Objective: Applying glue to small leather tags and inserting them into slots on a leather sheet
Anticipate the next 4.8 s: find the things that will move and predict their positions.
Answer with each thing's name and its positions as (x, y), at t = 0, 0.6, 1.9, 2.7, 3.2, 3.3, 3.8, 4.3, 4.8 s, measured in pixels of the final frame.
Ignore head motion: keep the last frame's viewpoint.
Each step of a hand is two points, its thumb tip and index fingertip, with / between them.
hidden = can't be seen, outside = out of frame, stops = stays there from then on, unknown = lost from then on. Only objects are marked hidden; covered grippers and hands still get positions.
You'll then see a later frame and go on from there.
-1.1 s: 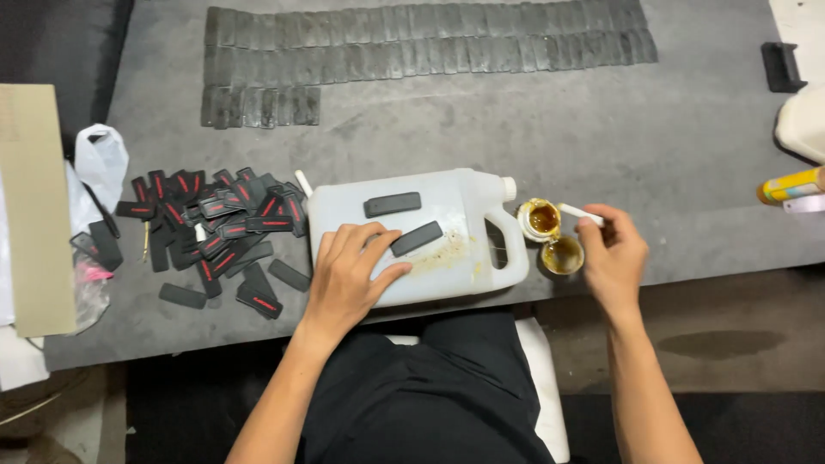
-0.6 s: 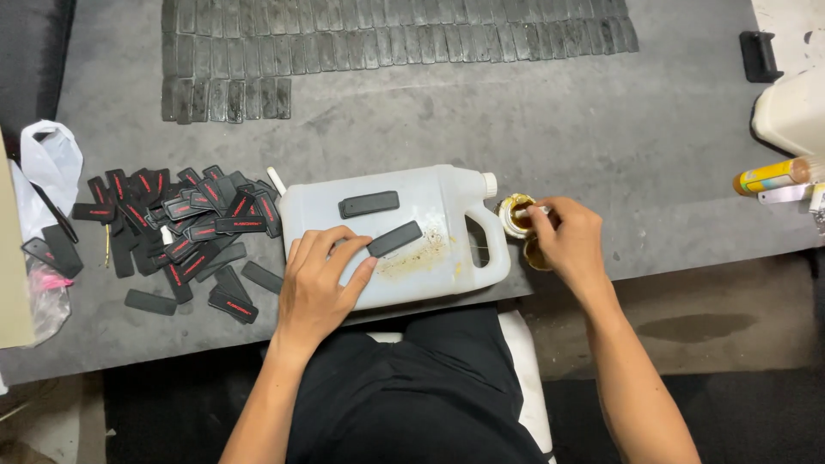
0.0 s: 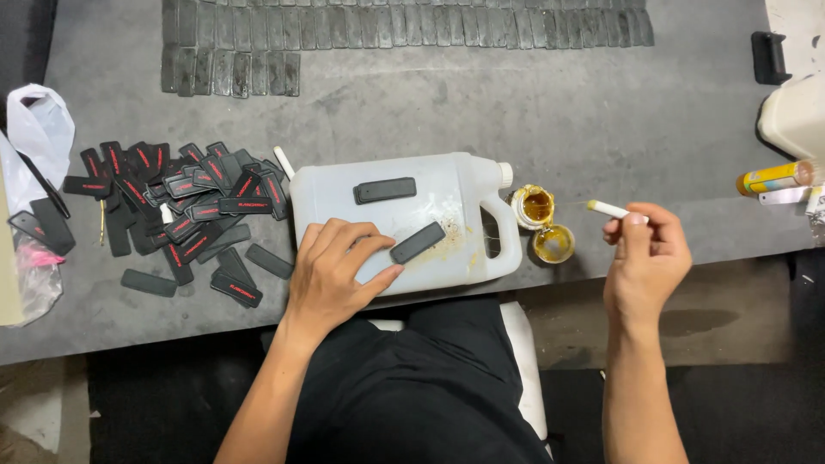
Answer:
white glue applicator stick: (616, 211) (608, 225) (402, 254) (396, 261) (406, 252) (404, 265) (395, 253) (415, 267) (431, 247)
left hand: (400, 261)/(389, 244) (391, 262)/(382, 245) (352, 243)/(368, 244) (351, 241)/(366, 242) (351, 240)/(367, 241) stops
right hand: (636, 214)/(629, 210) (626, 229)/(621, 219) (406, 255)/(404, 251) (401, 259)/(395, 260) (415, 256)/(407, 256) (412, 265)/(405, 265) (408, 257)/(397, 258) (422, 267)/(414, 268) (447, 247)/(439, 244)

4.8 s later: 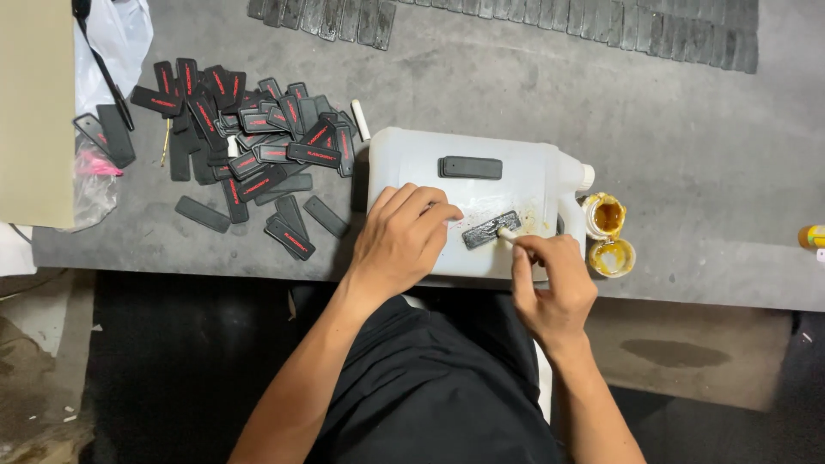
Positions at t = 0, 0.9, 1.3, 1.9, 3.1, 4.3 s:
white glue applicator stick: (514, 238) (534, 215) (531, 225) (503, 231) (502, 250) (602, 195)
black leather tag: (491, 229) (491, 229) (491, 229) (491, 229) (491, 229) (455, 127)
left hand: (440, 217)/(455, 216) (443, 217)/(457, 216) (442, 217)/(455, 216) (442, 218)/(454, 218) (445, 218)/(455, 217) (444, 155)/(444, 128)
right hand: (531, 242)/(525, 238) (538, 216)/(532, 214) (537, 228)/(533, 226) (514, 235)/(508, 233) (505, 259)/(501, 255) (614, 200)/(613, 190)

